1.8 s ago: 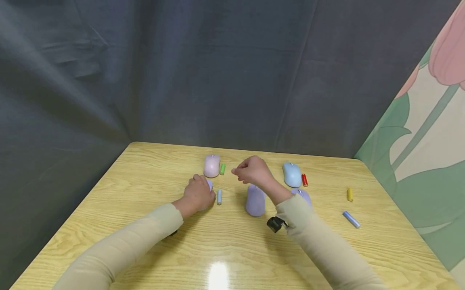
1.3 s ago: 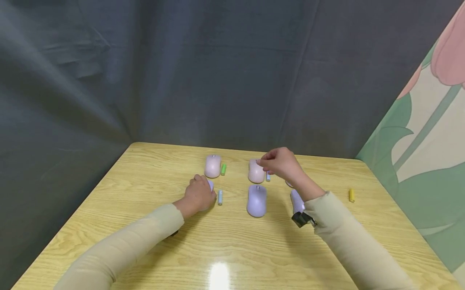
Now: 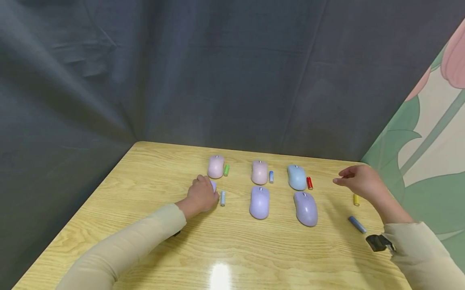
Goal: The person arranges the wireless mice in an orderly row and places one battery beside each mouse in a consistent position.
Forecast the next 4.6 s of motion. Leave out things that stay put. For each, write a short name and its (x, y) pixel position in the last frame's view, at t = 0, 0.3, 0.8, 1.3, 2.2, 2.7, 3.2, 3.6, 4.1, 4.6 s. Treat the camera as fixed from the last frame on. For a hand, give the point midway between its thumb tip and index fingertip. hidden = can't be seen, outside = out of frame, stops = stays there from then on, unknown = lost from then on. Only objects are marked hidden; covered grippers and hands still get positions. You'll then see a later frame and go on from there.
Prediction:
blue battery: (357, 225) (357, 225) (357, 225) (357, 225) (358, 225) (357, 225) (358, 225) (357, 223) (356, 217) (350, 208)
right hand: (342, 179) (351, 188) (361, 200) (362, 215) (360, 221) (359, 223) (359, 223) (359, 222) (358, 215) (352, 207)

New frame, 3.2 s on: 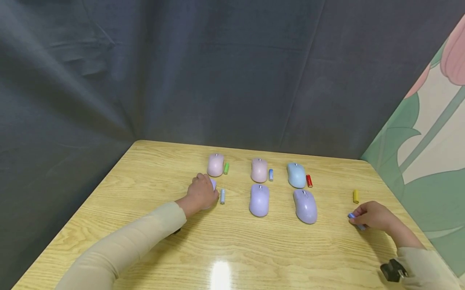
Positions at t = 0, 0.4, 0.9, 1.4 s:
blue battery: (357, 222) (356, 220) (355, 214) (349, 205)
right hand: (358, 220) (358, 219) (357, 212) (351, 204)

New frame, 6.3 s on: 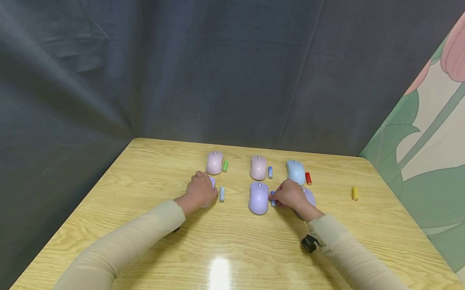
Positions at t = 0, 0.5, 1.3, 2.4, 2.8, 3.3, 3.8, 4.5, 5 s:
right hand: (278, 199) (278, 199) (278, 199) (300, 182) (324, 176) (351, 176) (361, 183) (362, 189) (361, 192)

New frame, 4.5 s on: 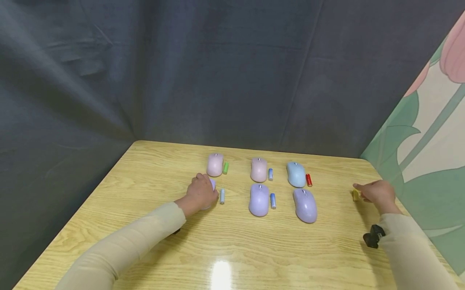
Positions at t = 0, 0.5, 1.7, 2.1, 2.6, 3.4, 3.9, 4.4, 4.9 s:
yellow battery: (356, 195) (356, 195) (355, 196) (354, 196) (353, 192) (351, 186) (346, 193) (335, 201) (325, 205)

